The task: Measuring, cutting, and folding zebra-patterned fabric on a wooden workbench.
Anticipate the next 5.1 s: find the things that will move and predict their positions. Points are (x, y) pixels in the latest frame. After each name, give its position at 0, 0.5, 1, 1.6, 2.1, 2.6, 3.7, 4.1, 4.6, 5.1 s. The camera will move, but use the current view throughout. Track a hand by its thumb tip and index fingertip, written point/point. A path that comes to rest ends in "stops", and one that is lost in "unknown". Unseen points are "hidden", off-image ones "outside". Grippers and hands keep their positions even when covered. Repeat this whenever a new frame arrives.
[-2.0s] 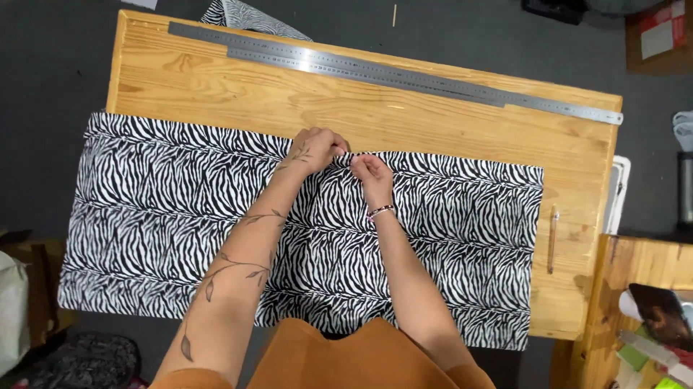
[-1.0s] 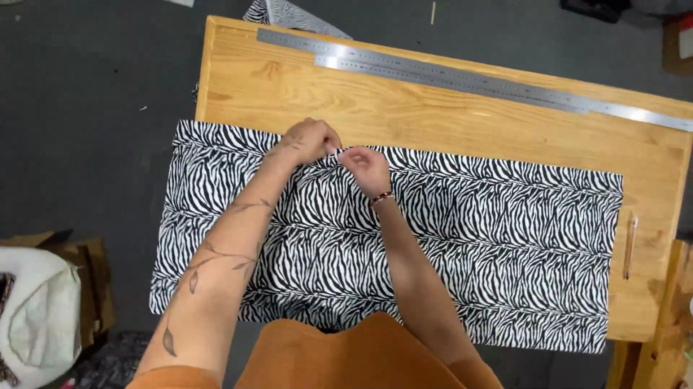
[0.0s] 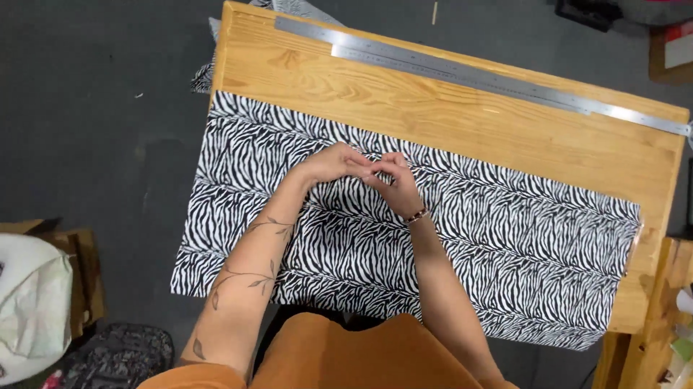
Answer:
zebra-patterned fabric piece: (403, 229) (403, 229) (412, 234) (406, 235) (407, 238) (402, 235) (373, 222) (369, 223) (366, 222) (356, 225)
left hand: (371, 173)/(375, 168) (282, 134)/(283, 129) (275, 99)/(277, 103) (272, 104)/(275, 103) (273, 105)/(275, 104) (277, 108)/(280, 108) (229, 119)/(226, 121) (226, 122)/(226, 123) (214, 127)/(214, 129) (249, 221)/(256, 217)
right hand: (365, 176)/(367, 171) (299, 141)/(300, 137) (289, 116)/(290, 115) (284, 114)/(282, 102) (287, 110)/(281, 106) (296, 117)/(296, 102) (229, 110)/(219, 91) (226, 121)/(215, 98) (241, 115)/(237, 104) (249, 216)/(249, 201)

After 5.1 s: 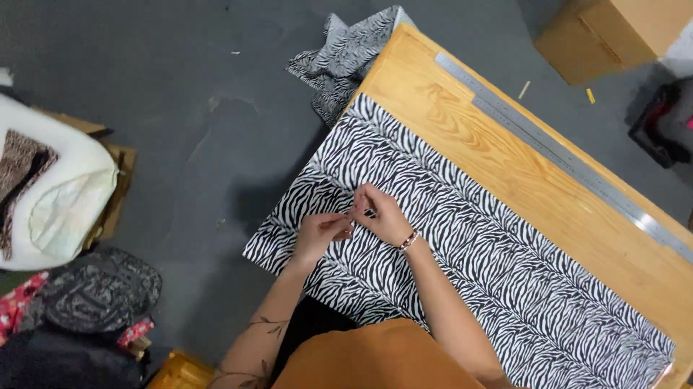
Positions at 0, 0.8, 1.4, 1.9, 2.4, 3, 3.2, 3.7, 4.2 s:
zebra-patterned fabric piece: (449, 265) (452, 266) (467, 266) stops
left hand: (348, 219)/(351, 217) (361, 268)/(362, 264) (371, 248)/(375, 249) (450, 291)/(447, 286) outside outside outside outside/(605, 387) outside/(601, 386)
right hand: (349, 214)/(356, 201) (393, 164)/(401, 149) (385, 225)/(381, 216) (475, 304)/(469, 301) outside outside outside outside outside

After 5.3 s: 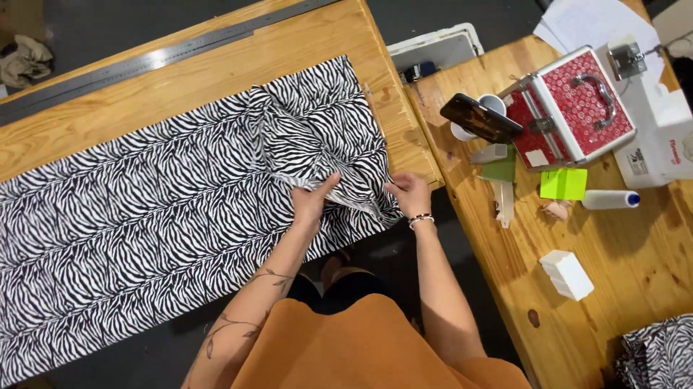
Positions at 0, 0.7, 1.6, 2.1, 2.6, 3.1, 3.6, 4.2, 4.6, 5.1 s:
zebra-patterned fabric piece: (184, 216) (195, 209) (155, 231) (153, 232) (167, 219) (199, 186) (201, 202) (190, 198) stops
metal scissors: hidden hidden (311, 127) (306, 132) (341, 157) (477, 198) (493, 202) stops
wooden pencil: (375, 111) (375, 111) (375, 111) (375, 111) (375, 111) (375, 111) (375, 111) (376, 123) (490, 191) (493, 187)
left hand: (342, 173)/(328, 180) (300, 226)/(270, 198) (304, 193)/(290, 202) (302, 195)/(282, 206) (316, 185)/(310, 195) (340, 169)/(337, 171) (354, 169)/(346, 157) (295, 204)/(296, 194) (323, 220)/(306, 192) (264, 231)/(259, 218)
right hand: (383, 182)/(393, 172) (403, 182)/(404, 176) (315, 207)/(311, 194) (315, 156)/(316, 138) (343, 174)/(351, 163) (465, 207)/(476, 203) (480, 208)/(491, 204) (386, 145)/(385, 136) (475, 218)/(479, 206) (503, 204)/(505, 201)

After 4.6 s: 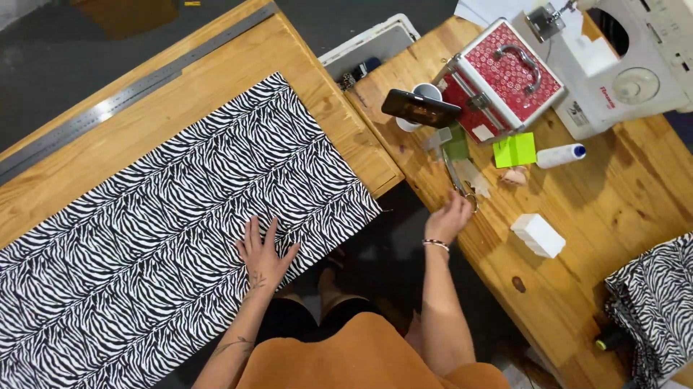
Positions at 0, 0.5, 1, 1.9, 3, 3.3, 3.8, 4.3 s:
zebra-patterned fabric piece: (173, 238) (173, 238) (158, 268) (142, 275) (96, 292) (101, 277) (83, 295) (102, 288)
left hand: (297, 243)/(274, 219) (242, 267)/(235, 255) (194, 302)/(150, 285) (189, 303)/(148, 287) (230, 331)/(211, 282) (239, 305)/(226, 267) (216, 309)/(233, 293) (106, 365)/(133, 337)
right hand: (446, 204)/(447, 193) (468, 186)/(470, 183) (338, 186)/(361, 168) (331, 188)/(337, 177) (269, 246)/(277, 230) (55, 381)/(76, 333) outside/(12, 372) (178, 252)/(207, 229)

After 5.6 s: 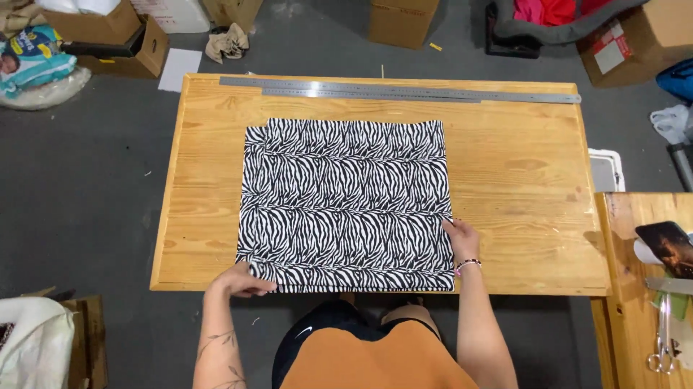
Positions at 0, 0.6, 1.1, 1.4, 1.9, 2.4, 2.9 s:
zebra-patterned fabric piece: (346, 205) (368, 203) (393, 214) (398, 212) (559, 240) (529, 276) (550, 272)
left hand: (276, 285)/(260, 274) (314, 229)/(294, 227) (363, 216)/(353, 220) (370, 222)/(362, 211) (470, 264)/(471, 259) (454, 287)/(464, 276) (488, 258)/(474, 250)
right hand: (440, 224)/(450, 224) (442, 212)/(451, 196) (385, 235)/(385, 219) (435, 232)/(443, 231) (548, 329)/(552, 326) (513, 352)/(517, 349) outside

